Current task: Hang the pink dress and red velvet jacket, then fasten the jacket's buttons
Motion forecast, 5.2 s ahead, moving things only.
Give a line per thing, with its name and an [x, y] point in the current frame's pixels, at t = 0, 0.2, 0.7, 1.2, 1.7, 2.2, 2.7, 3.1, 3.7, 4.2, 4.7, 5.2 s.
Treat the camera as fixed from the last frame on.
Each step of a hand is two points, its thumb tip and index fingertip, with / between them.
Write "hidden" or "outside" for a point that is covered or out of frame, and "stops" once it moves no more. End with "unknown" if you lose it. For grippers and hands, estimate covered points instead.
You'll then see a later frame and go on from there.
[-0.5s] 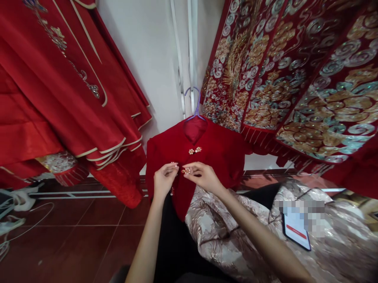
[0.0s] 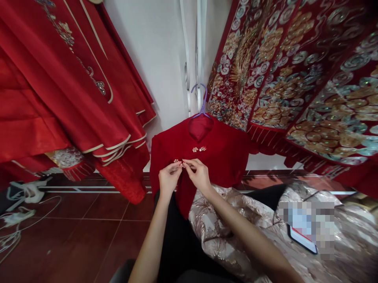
left hand: [182, 167]/[181, 163] [182, 167]/[181, 163] [177, 183]/[175, 178] [195, 176]/[195, 172] [218, 186]/[215, 185] [184, 174]/[201, 172] [177, 189]/[188, 178] [179, 197]/[179, 187] [178, 195]/[178, 187] [182, 190]/[180, 187] [183, 191]/[183, 188] [186, 190]/[185, 186]
right hand: [186, 164]/[183, 160] [186, 165]/[182, 160] [204, 171]/[199, 170] [219, 191]/[214, 191] [229, 174]/[224, 171] [226, 172]/[222, 171] [198, 196]/[197, 190] [193, 196]/[192, 191] [186, 192]/[183, 188] [185, 187]/[181, 185] [187, 186]/[183, 185] [189, 185]/[185, 184]

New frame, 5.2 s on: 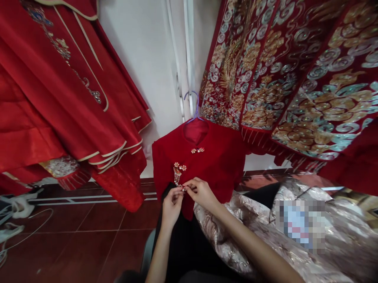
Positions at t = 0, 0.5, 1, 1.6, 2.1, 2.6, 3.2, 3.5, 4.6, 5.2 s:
red velvet jacket: [198, 163] [201, 162] [201, 163] [202, 164] [199, 163] [199, 164] [200, 165] [200, 165] [202, 164] [197, 142]
pink brocade dress: [248, 231] [252, 233] [247, 238] [239, 237] [236, 239] stops
left hand: [183, 193]/[182, 189] [214, 219]/[212, 219] [211, 225]/[211, 219] [194, 228]/[191, 231] [185, 190]/[184, 187] [186, 191]/[183, 191] [180, 170]/[182, 169] [182, 169]/[183, 169] [200, 155]/[204, 156] [176, 149]/[169, 158]
right hand: [186, 188]/[182, 187] [191, 187]/[187, 185] [192, 191]/[188, 190] [192, 193]/[187, 187] [189, 189]/[187, 185] [187, 191]/[186, 188] [199, 199]/[196, 196] [197, 200]/[194, 197] [209, 173]/[205, 167] [218, 147]/[232, 140]

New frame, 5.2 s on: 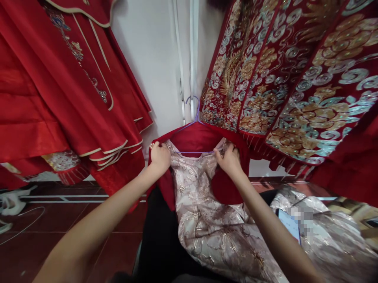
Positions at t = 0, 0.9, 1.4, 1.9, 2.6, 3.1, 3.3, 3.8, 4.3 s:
red velvet jacket: [196, 141] [200, 144] [166, 187] stops
pink brocade dress: [219, 224] [219, 224] [215, 212] [215, 213] [217, 217] stops
left hand: [175, 150]/[168, 158] [163, 142]/[162, 150] [163, 142]/[165, 142] [154, 143]/[154, 144] [158, 159]/[159, 161] [167, 146]/[171, 146] [167, 146]/[169, 147] [167, 146]/[168, 147] [164, 149]/[165, 151]
right hand: [215, 150]/[229, 144] [229, 133]/[236, 143] [230, 138]/[233, 133] [239, 136]/[238, 138] [240, 156]/[241, 158] [245, 155]/[246, 156] [250, 153]/[251, 155] [253, 154]/[251, 153] [227, 138]/[226, 138]

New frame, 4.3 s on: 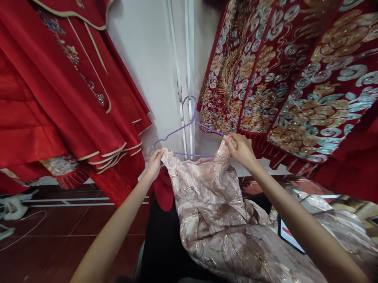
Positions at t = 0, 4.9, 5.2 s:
red velvet jacket: [164, 192] [197, 150] [197, 151]
pink brocade dress: [217, 219] [225, 238] [225, 238]
left hand: [163, 150]/[164, 152] [164, 141]/[164, 140] [153, 143]/[153, 141]

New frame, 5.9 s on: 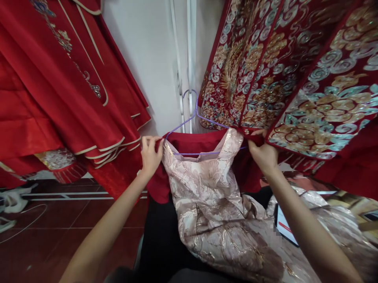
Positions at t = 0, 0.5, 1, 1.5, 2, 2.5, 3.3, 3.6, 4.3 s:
red velvet jacket: [198, 144] [201, 155] [199, 159] stops
left hand: [162, 142]/[159, 139] [197, 153]/[195, 151] [195, 157]/[188, 154] [192, 158]/[193, 154] [194, 157]/[197, 156] [187, 157]/[193, 153] [179, 179]/[179, 174] [178, 176]/[177, 173] [177, 173]/[175, 167]
right hand: [249, 137]/[249, 136] [199, 164]/[194, 164] [201, 161]/[203, 150] [199, 154]/[195, 151] [197, 154]/[196, 150] [198, 184]/[191, 163] [187, 179]/[186, 173] [186, 175]/[186, 171] [182, 169]/[178, 165]

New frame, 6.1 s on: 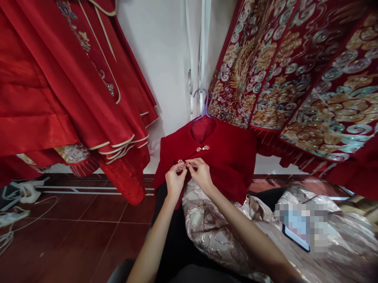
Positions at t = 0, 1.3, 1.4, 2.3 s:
left hand: [186, 168]/[185, 163] [186, 186]/[179, 182] [187, 186]/[181, 182] [185, 183]/[184, 179]
right hand: [190, 164]/[186, 161] [204, 186]/[205, 183] [205, 187]/[205, 184] [187, 182]/[188, 180]

